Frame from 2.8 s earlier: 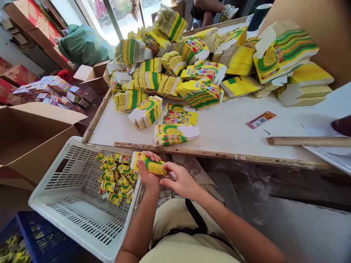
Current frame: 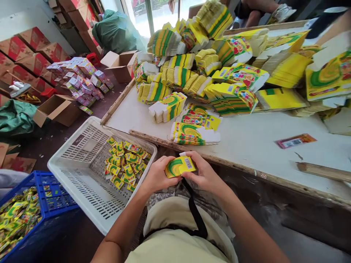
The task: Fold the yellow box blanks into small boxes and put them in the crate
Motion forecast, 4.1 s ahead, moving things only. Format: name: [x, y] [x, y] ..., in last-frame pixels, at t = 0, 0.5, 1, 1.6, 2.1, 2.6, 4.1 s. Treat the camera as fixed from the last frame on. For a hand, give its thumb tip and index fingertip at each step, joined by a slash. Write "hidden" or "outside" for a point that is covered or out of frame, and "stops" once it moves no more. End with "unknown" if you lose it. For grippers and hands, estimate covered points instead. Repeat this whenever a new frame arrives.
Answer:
yellow box blank: hidden [188, 133] [184, 152] [181, 158] [185, 164] [198, 165] hidden
left hand: [181, 177]/[179, 159] [148, 167]/[141, 157] [186, 157]/[187, 145] [176, 159]/[180, 154] [192, 173]/[179, 141] [206, 187]/[195, 153] [145, 162]/[138, 150]
right hand: [182, 172]/[180, 156] [197, 137]/[199, 131] [191, 161]/[202, 151] [185, 172]/[192, 159] unknown

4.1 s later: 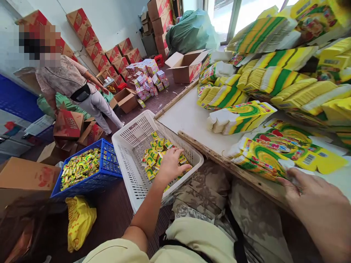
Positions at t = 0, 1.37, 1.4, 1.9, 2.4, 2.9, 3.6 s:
yellow box blank: [263, 157] [257, 182] [254, 180] [252, 195] [271, 214] [253, 202] hidden
left hand: [191, 166]/[185, 151] [248, 182]/[248, 175] [249, 181]/[249, 177] [266, 230]/[265, 182] [275, 239]/[278, 202] [261, 227]/[259, 186] [185, 159]/[180, 146]
right hand: [287, 174]/[288, 170] [261, 198]/[263, 193] [265, 199]/[266, 195] [275, 211]/[258, 198] [281, 207]/[266, 183] [255, 214]/[243, 202] [286, 169]/[295, 159]

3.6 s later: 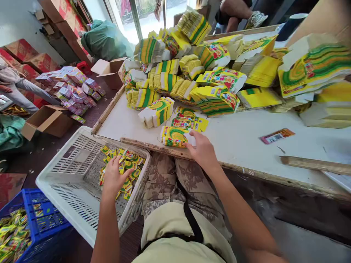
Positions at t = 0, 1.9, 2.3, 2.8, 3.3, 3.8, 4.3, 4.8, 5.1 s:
yellow box blank: [177, 136] [186, 174] [174, 173] [176, 178] [170, 183] [163, 181] [170, 183] [170, 180] [125, 161]
left hand: [131, 167]/[124, 156] [189, 191]/[182, 159] [184, 190]/[178, 162] [178, 191]/[173, 163] [169, 177]/[165, 158] [169, 186]/[170, 168] [172, 194]/[173, 173] [168, 186]/[173, 173] [137, 169]/[124, 151]

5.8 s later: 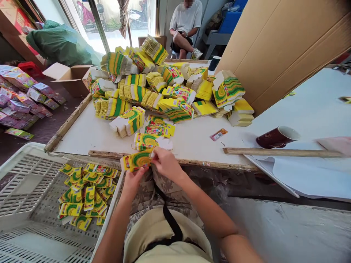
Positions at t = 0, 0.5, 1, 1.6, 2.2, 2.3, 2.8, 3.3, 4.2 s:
yellow box blank: [138, 159] [130, 171] [138, 173] [147, 180] [144, 182] [146, 180] [149, 181] hidden hidden
left hand: [142, 166]/[143, 158] [130, 166]/[135, 165] [138, 170]/[137, 169] [153, 190]/[150, 173] [151, 188]/[148, 176] [149, 185]/[143, 169] [149, 189]/[147, 174] [103, 182]/[81, 170] [152, 152]/[155, 146]
right hand: [154, 160]/[153, 159] [137, 191]/[146, 176] [149, 173]/[153, 175] [150, 183]/[150, 169] [147, 190]/[139, 172] [150, 183]/[139, 171] [153, 189]/[150, 183] [165, 135]/[164, 130] [157, 130]/[160, 128]

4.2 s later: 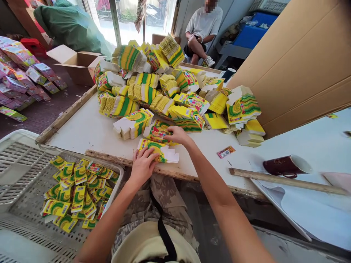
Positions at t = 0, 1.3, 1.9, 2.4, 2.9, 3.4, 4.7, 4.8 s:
small pile of yellow box blanks: [161, 132] [161, 136] [160, 134] [157, 147] [153, 148] [156, 149] [161, 151] [161, 150]
left hand: [156, 161]/[160, 155] [152, 157]/[154, 154] [152, 157]/[154, 154] [153, 159]/[137, 141] [153, 158]/[138, 141] [152, 157]/[138, 141] [144, 154]/[142, 143] [145, 153]/[145, 145]
right hand: [164, 137]/[167, 135] [159, 137]/[162, 132] [162, 137]/[164, 134] [154, 164]/[152, 146] [158, 164]/[157, 142] [164, 155]/[163, 143] [176, 146]/[175, 135] [185, 136]/[179, 133]

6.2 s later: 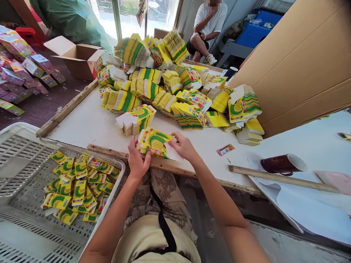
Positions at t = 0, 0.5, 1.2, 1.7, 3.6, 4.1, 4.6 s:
small pile of yellow box blanks: [156, 143] [155, 146] [160, 152] stops
yellow box blank: hidden hidden [155, 147] [150, 179] [178, 172] [176, 174] [177, 170]
left hand: [150, 151]/[136, 137] [154, 152]/[149, 140] [151, 163]/[132, 147] [147, 174]/[155, 169] [115, 250]/[113, 254] [114, 253]/[111, 242] unknown
right hand: [171, 140]/[170, 136] [161, 146]/[159, 137] [168, 163]/[166, 152] [160, 194]/[164, 182] [181, 190]/[184, 174] [178, 191]/[181, 176] [179, 191]/[184, 176]

